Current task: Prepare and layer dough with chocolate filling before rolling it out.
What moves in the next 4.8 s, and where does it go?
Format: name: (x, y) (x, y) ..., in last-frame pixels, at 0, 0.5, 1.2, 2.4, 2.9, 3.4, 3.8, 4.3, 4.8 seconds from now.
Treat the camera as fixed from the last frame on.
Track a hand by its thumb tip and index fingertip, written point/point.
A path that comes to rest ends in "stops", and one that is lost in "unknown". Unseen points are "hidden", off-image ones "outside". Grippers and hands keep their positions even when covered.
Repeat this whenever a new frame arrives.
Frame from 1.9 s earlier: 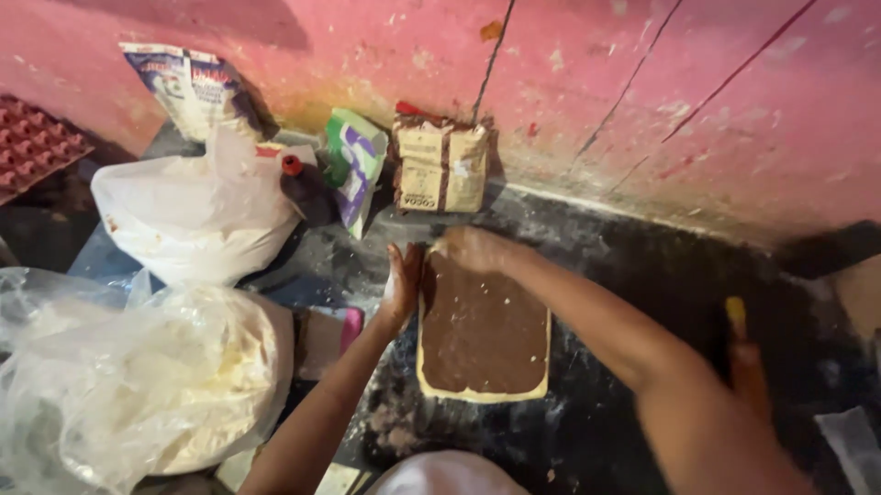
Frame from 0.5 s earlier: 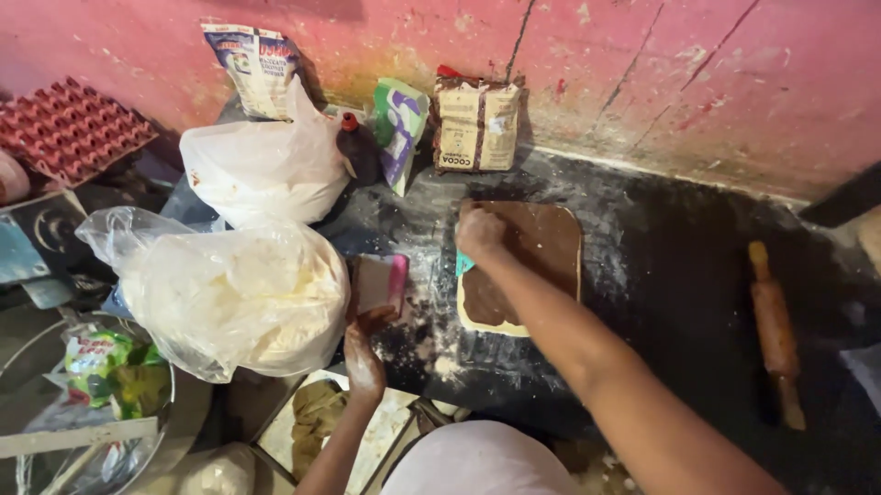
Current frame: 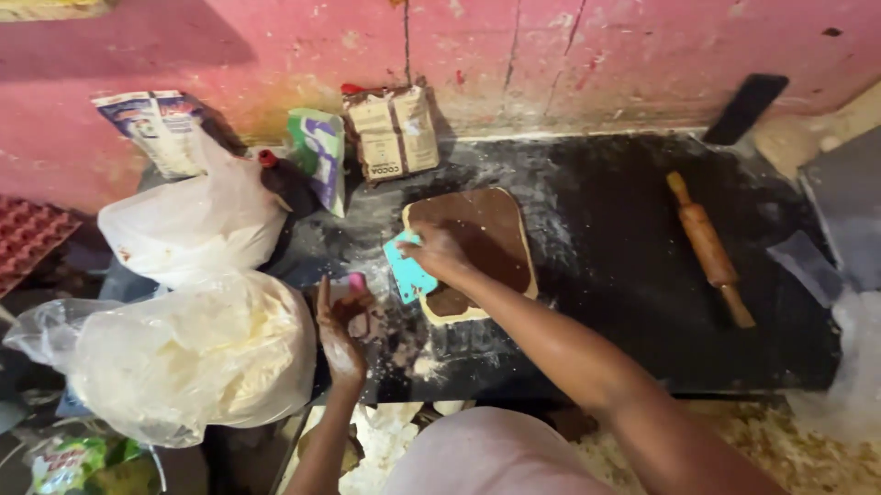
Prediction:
teal plastic dough scraper: (409, 267) (440, 321) (488, 331) (554, 223) (533, 190) (496, 176) (466, 174) (440, 176) (424, 182)
left hand: (323, 317)/(326, 282) (371, 258)/(406, 252) (476, 278)/(473, 247) (517, 227)/(509, 194) (503, 182)/(494, 170) (439, 180)/(436, 177) (413, 176)/(430, 182) (391, 188)/(405, 182) (396, 190)/(397, 178)
right hand: (407, 248)/(413, 236) (454, 322)/(443, 307) (495, 319)/(485, 307) (545, 231)/(549, 233) (545, 191)/(548, 197) (504, 180)/(507, 186) (474, 173)/(479, 178) (444, 180)/(450, 185) (439, 181)/(435, 183)

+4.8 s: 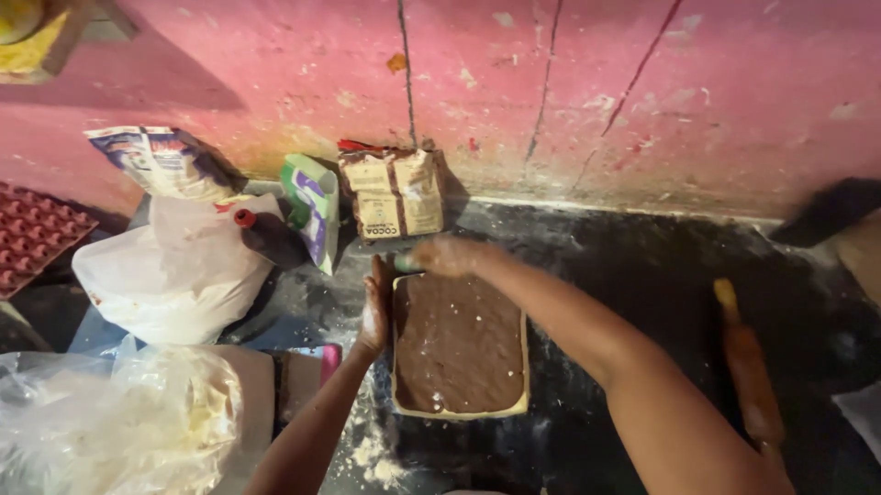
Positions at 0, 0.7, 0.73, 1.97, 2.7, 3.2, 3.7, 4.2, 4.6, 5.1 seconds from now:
teal plastic dough scraper: (409, 261) (473, 269) (473, 270) (572, 362) (460, 451) (402, 436) (399, 418) (373, 380) (374, 333) (395, 313)
left hand: (368, 281)/(377, 255) (394, 285)/(405, 263) (396, 286)/(406, 263) (370, 345)/(395, 315) (336, 436)/(348, 384) (379, 405)/(383, 382) (407, 466)/(410, 425) (448, 479)/(440, 419) (449, 470)/(445, 403) (443, 449)/(441, 387)
right hand: (424, 264)/(422, 260) (471, 283)/(462, 273) (473, 282)/(464, 274) (566, 367)/(571, 377) (472, 467)/(469, 433) (416, 458)/(410, 421) (417, 427)/(395, 406) (380, 381)/(388, 384) (382, 333)/(387, 337) (395, 307)/(386, 316)

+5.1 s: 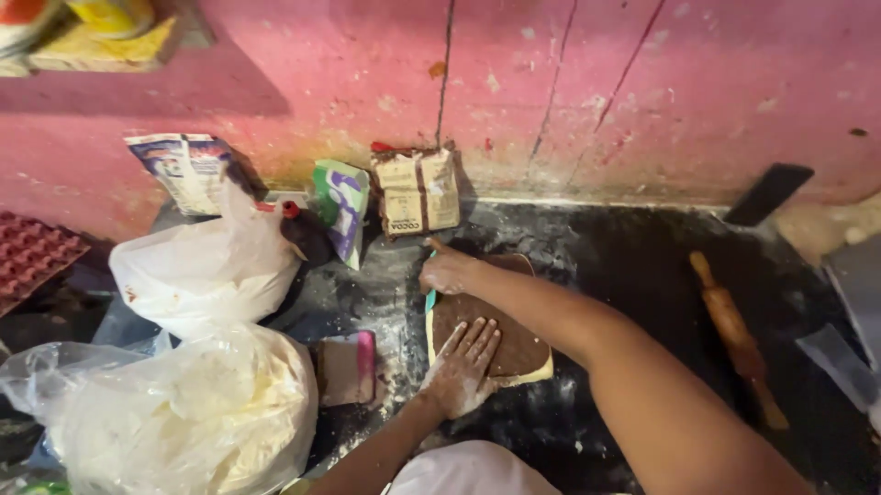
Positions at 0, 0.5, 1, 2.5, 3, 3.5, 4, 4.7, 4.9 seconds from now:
teal plastic dough scraper: (431, 289) (440, 264) (475, 240) (519, 305) (517, 398) (470, 395) (445, 382) (640, 330) (640, 330)
left hand: (502, 378)/(494, 328) (407, 274)/(414, 263) (470, 289)/(449, 255) (496, 360)/(489, 314) (482, 372)/(486, 333) (444, 360)/(437, 332) (423, 344)/(430, 323) (456, 341)/(437, 301) (402, 394)/(388, 368)
right hand: (432, 282)/(423, 292) (446, 264)/(444, 260) (479, 238)/(478, 239) (534, 323)/(536, 327) (540, 402)/(528, 389) (484, 399)/(475, 371) (464, 403)/(459, 373) (452, 355)/(462, 310) (398, 341)/(396, 308)

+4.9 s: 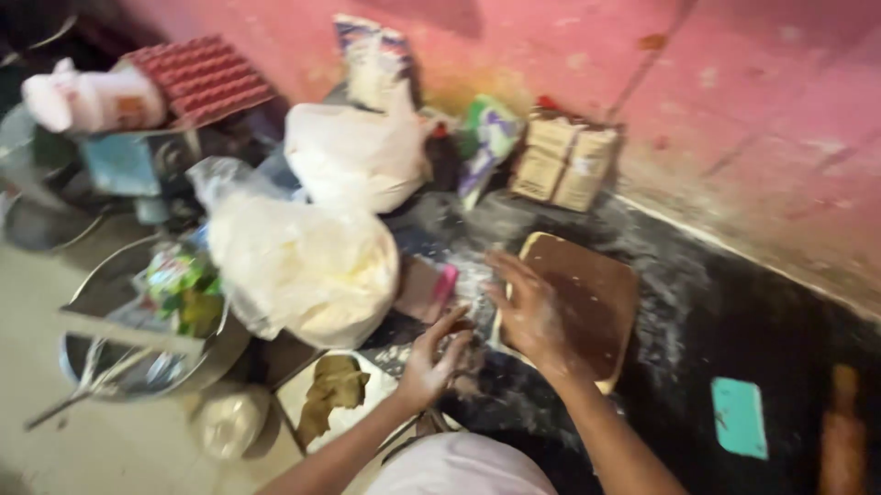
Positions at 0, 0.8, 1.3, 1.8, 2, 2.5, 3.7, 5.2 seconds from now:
wooden rolling pin: (843, 451) (843, 451) (843, 451) (843, 451) (843, 451) (843, 451) (561, 357) (593, 277)
left hand: (466, 340)/(464, 312) (302, 337)/(270, 320) (322, 328)/(300, 304) (321, 324)/(302, 310) (323, 335)/(307, 318) (525, 290)/(536, 265) (525, 341)/(519, 316) (585, 233)/(586, 189)
right hand: (487, 293)/(498, 264) (321, 248)/(322, 244) (315, 257)/(308, 243) (344, 257)/(344, 244) (599, 336)/(584, 323) (702, 389)/(705, 384) (600, 381)/(611, 347) (669, 280)/(686, 264)

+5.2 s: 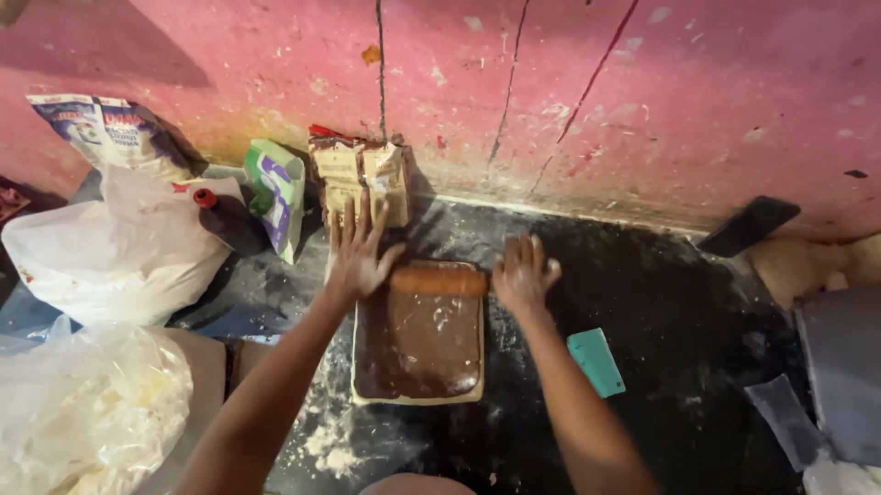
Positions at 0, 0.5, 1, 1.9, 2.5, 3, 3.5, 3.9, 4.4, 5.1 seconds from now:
wooden rolling pin: (438, 281) (425, 387) (427, 321) (390, 328) (441, 263) (434, 407) (440, 328) (413, 324) (403, 354) (447, 289)
left hand: (399, 252)/(383, 206) (378, 415)/(361, 359) (384, 319)/(371, 277) (339, 327)/(324, 289) (403, 230)/(386, 193) (395, 435)/(373, 377) (396, 334)/(385, 293) (366, 323)/(352, 278) (358, 369)/(346, 328) (420, 265)/(406, 215)
right hand: (500, 265)/(510, 243) (488, 407)/(501, 373) (483, 319)/(489, 294) (453, 330)/(456, 300) (499, 248)/(517, 216) (495, 421)/(509, 384) (501, 333)/(502, 314) (476, 327)/(470, 297) (462, 360)/(463, 333) (500, 270)/(514, 243)

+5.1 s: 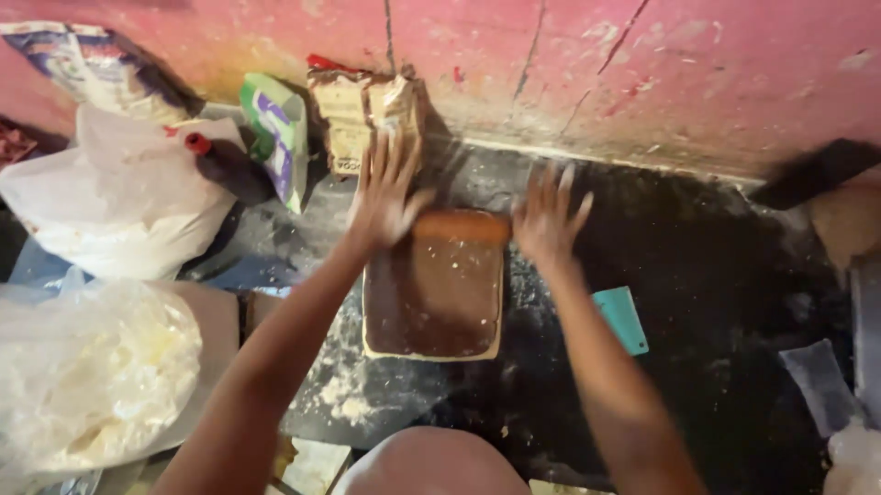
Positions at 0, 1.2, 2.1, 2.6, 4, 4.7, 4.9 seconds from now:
teal plastic dough scraper: (622, 319) (618, 281) (446, 178) (418, 183) hidden hidden hidden
wooden rolling pin: (461, 227) (731, 378) stops
left hand: (432, 200)/(415, 145) (406, 323)/(398, 271) (332, 345)/(310, 298) (372, 352)/(368, 300) (370, 353)/(367, 304) (365, 352)/(361, 304) (363, 356)/(358, 307)
right hand: (519, 206)/(535, 176) (608, 307)/(631, 282) (454, 190)/(443, 178) (433, 191)/(417, 177) (504, 187)/(507, 189) (504, 250)/(507, 255) (517, 266)/(523, 269)

